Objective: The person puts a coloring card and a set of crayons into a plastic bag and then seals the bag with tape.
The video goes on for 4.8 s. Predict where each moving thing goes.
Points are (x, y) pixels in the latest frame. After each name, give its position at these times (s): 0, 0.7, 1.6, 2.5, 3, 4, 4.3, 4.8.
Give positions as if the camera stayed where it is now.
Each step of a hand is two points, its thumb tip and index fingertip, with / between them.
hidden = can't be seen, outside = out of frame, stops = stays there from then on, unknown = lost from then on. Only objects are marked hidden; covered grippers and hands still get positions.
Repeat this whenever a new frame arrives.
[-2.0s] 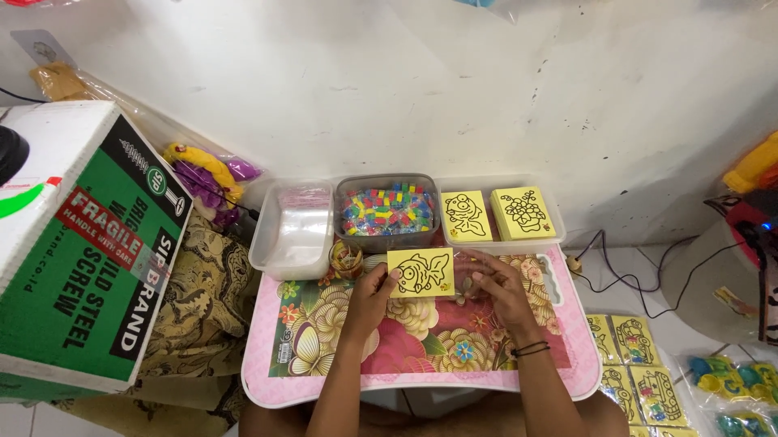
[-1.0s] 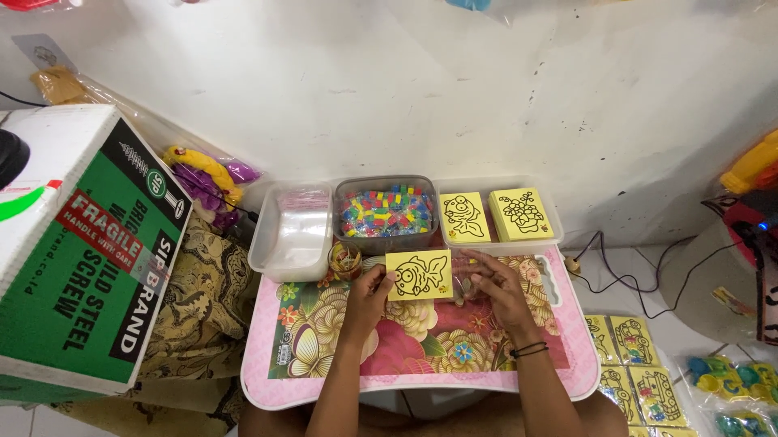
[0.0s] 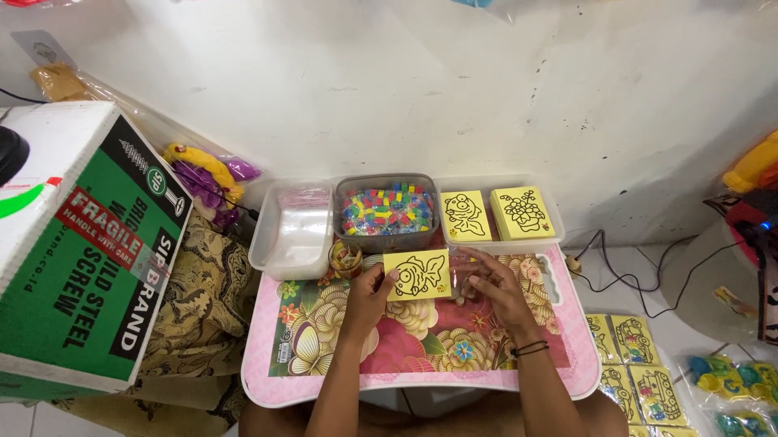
right hand: (472, 279)/(464, 248) (471, 278)/(464, 247) (480, 264)/(469, 263) (489, 260)/(479, 247) (497, 258)/(485, 248) (376, 221)/(391, 233) (381, 221)/(390, 230) (447, 209)/(448, 193)

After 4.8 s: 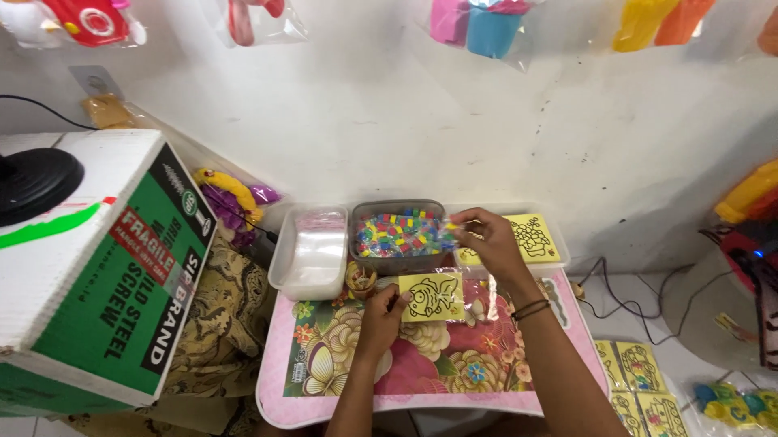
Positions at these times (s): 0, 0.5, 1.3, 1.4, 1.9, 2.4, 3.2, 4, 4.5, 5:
strip of small colored crayons: (447, 231) (507, 273) (502, 298) (504, 299) (505, 290) (497, 289) (476, 283) (469, 288) (468, 295) (470, 300)
right hand: (452, 233)/(452, 219) (509, 280)/(521, 252) (492, 300)/(492, 285) (493, 301)/(494, 285) (508, 294)/(511, 279) (499, 294)/(502, 272) (470, 285)/(474, 261) (462, 294)/(474, 269) (460, 301)/(463, 287) (461, 306)/(465, 305)

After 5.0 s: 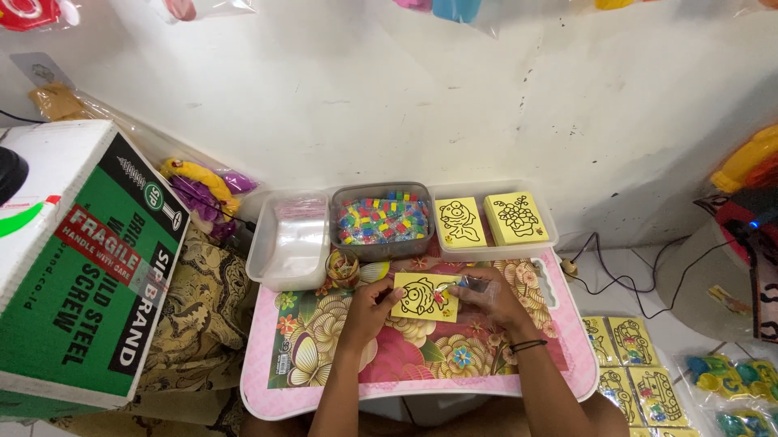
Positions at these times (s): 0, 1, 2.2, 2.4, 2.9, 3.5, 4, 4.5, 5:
strip of small colored crayons: (458, 285) (449, 287) (433, 297) (431, 297) (428, 292) (428, 289) (425, 290) stops
left hand: (401, 288)/(401, 304) (414, 300)/(401, 320) (411, 294)/(404, 313) (411, 293)/(402, 314) (411, 295)/(408, 309) (410, 295)/(404, 311) (411, 295)/(404, 313) (411, 297)/(408, 308) (411, 299)/(411, 304)
right hand: (450, 292)/(453, 291) (446, 286)/(460, 294) (445, 294)/(426, 298) (442, 299)/(445, 300) (442, 297)/(444, 293) (439, 294)/(443, 296) (443, 297)/(444, 297) (436, 303)/(444, 301) (438, 298)/(441, 294)

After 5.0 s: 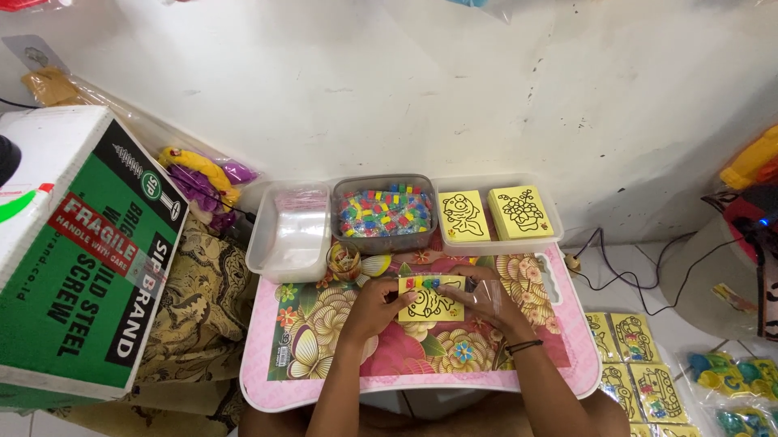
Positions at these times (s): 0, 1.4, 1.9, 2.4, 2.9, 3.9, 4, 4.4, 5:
yellow fish coloring card: (432, 299) (432, 298) (431, 299) (430, 299) (426, 291) (428, 284) (427, 283) (426, 277) (415, 283)
clear plastic bag: (453, 297) (454, 297) (453, 298) (451, 298) (448, 288) (449, 281) (448, 281) (444, 273) (426, 284)
strip of small colored crayons: (424, 283) (423, 282) (423, 284) (421, 284) (414, 277) (413, 273) (411, 271) stops
left hand: (413, 293)/(414, 298) (414, 293)/(414, 296) (413, 295)/(409, 308) (414, 292)/(406, 310) (409, 289)/(407, 306) (407, 281)/(408, 290) (407, 282)/(409, 292) (403, 280)/(408, 279) (401, 278)/(404, 273)
right hand: (442, 292)/(444, 288) (436, 292)/(446, 294) (438, 290)/(446, 292) (435, 289)/(444, 292) (459, 272)/(458, 278) (446, 205)/(442, 194) (428, 205)/(426, 198) (379, 223)/(374, 220) (374, 270)/(368, 261)

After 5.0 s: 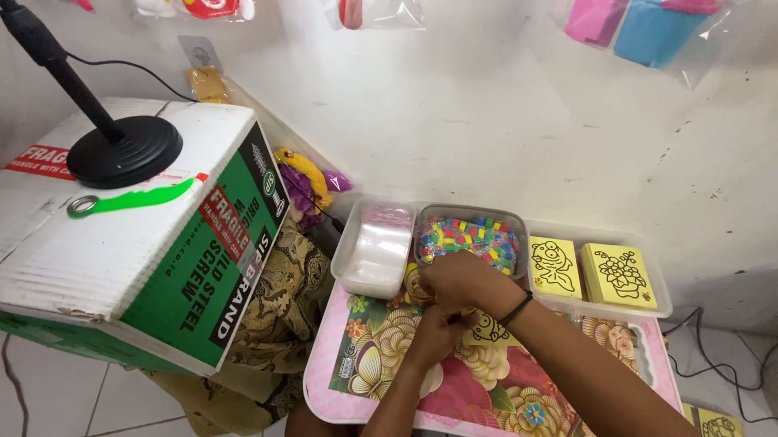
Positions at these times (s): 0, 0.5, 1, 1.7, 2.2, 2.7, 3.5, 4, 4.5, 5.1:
clear plastic bag: (501, 333) (514, 329) (516, 323) (512, 319) (513, 320) (514, 320) (513, 321) (515, 320) (511, 320) (513, 329)
thin small stick: hidden (427, 285) (485, 281) (577, 324) (586, 328) (580, 327) (580, 325) (575, 323) (539, 316) hidden
left hand: (475, 320)/(477, 315) (475, 319)/(474, 326) (473, 319)/(477, 316) (469, 314)/(473, 320) (471, 314)/(474, 320) (471, 314)/(473, 318) (473, 316)/(473, 322) (474, 314)/(477, 323) (474, 315)/(473, 328) (476, 319)/(473, 337)
right hand: (449, 306)/(443, 294) (442, 289)/(448, 288) (502, 276)/(504, 272) (579, 323)/(580, 325) (591, 321)/(595, 323) (579, 327)/(583, 326) (580, 334)/(587, 315) (586, 323)/(601, 311) (547, 320)/(550, 315) (526, 341)/(529, 331)

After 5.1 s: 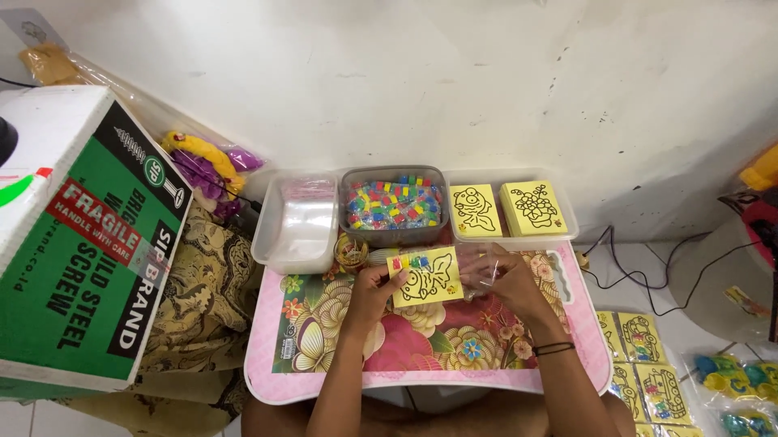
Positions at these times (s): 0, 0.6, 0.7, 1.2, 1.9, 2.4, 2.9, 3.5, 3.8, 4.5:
yellow fish coloring card: (425, 277) (428, 278) (428, 277) (429, 279) (428, 280) (427, 280) (428, 284) (425, 278) (423, 275) (457, 272)
clear plastic bag: (446, 273) (449, 276) (448, 275) (450, 278) (448, 281) (448, 281) (449, 283) (446, 276) (445, 273) (462, 260)
strip of small colored crayons: (411, 263) (415, 263) (415, 264) (417, 266) (417, 267) (417, 269) (417, 273) (413, 268) (410, 267) (442, 275)
left hand: (409, 270)/(410, 288) (414, 273)/(413, 288) (413, 274)/(413, 289) (410, 274)/(411, 289) (412, 278)/(416, 279) (415, 282)/(417, 280) (415, 283)/(416, 284) (415, 278)/(414, 283) (415, 276)/(411, 279) (448, 290)/(448, 296)
right hand: (460, 282)/(462, 272) (451, 274)/(454, 269) (446, 277)/(452, 276) (444, 283)/(448, 280) (443, 291)/(443, 285) (441, 285)/(440, 272) (443, 276)/(430, 259) (501, 265)/(476, 281) (492, 254)/(490, 283) (482, 263)/(500, 232)

